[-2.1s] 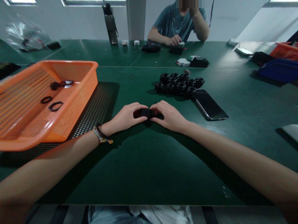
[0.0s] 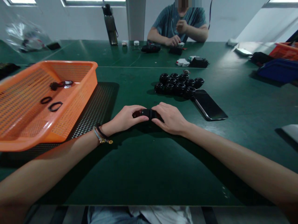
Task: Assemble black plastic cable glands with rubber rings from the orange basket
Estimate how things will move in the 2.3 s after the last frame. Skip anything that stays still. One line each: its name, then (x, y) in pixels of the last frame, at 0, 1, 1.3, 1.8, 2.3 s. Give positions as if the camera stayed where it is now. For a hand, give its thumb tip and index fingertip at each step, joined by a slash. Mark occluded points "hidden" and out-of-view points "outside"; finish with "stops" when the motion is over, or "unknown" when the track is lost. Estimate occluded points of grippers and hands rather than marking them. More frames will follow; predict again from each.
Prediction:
black plastic cable gland: (149, 114) (149, 120) (149, 121) (150, 116) (150, 117)
left hand: (149, 117)/(148, 113) (149, 127)/(150, 114) (149, 127)/(151, 115) (149, 126)/(152, 108) (152, 119)/(149, 119)
right hand: (149, 119)/(150, 115) (152, 116)/(158, 126) (151, 113)/(158, 128) (151, 111)/(155, 125) (151, 121)/(154, 122)

